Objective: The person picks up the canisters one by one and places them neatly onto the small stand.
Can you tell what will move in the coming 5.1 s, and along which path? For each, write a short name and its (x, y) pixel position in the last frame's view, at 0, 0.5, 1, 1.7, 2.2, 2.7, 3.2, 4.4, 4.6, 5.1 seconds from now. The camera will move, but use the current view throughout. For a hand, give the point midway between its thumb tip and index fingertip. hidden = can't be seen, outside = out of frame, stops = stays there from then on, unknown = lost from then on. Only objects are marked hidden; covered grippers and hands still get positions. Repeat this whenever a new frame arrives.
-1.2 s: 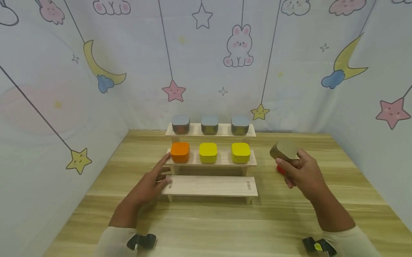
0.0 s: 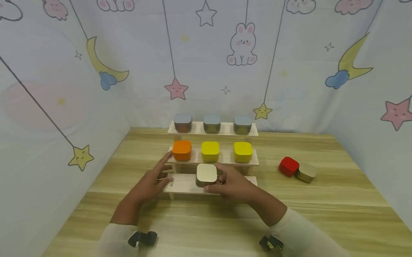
gold square canister: (207, 175) (189, 178) (181, 179) stops
right hand: (201, 180) (183, 183) (176, 181) (176, 184) (176, 183) (180, 181) (197, 185) (251, 174) (258, 171) (275, 166)

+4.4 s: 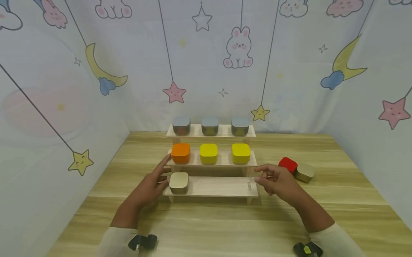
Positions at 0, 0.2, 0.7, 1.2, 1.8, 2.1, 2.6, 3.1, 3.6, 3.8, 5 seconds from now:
gold square canister: (305, 172) (305, 172) (305, 172) (305, 172) (305, 172) (305, 172) (305, 172) (305, 172) (312, 170) (318, 167) (288, 155)
right hand: (249, 174) (256, 172) (273, 166) (289, 164) (304, 169) (304, 172) (300, 173) (299, 173) (304, 172) (308, 170) (280, 157)

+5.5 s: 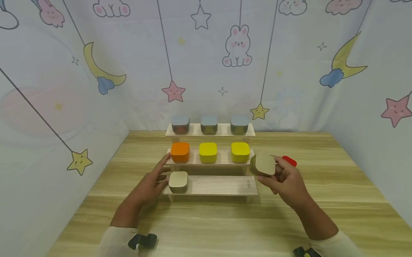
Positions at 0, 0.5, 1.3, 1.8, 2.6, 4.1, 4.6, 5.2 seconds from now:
gold square canister: (263, 165) (228, 178) (209, 181) (205, 181) stops
right hand: (256, 167) (222, 181) (206, 187) (203, 187) (205, 188) (223, 187) (241, 188) (263, 183)

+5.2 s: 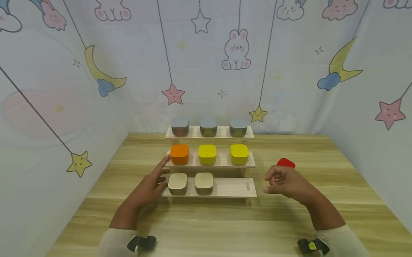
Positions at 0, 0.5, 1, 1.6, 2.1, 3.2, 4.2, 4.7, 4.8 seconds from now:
red square canister: (286, 164) (286, 164) (286, 164) (285, 166) (285, 167) (283, 158) (255, 169) (244, 177) (243, 178)
right hand: (262, 185) (268, 168) (281, 160) (283, 165) (281, 166) (279, 156) (253, 170) (241, 177) (240, 178)

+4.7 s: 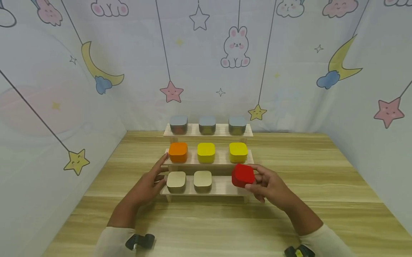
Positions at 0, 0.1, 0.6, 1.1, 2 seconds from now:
red square canister: (243, 176) (242, 176) (239, 181) stops

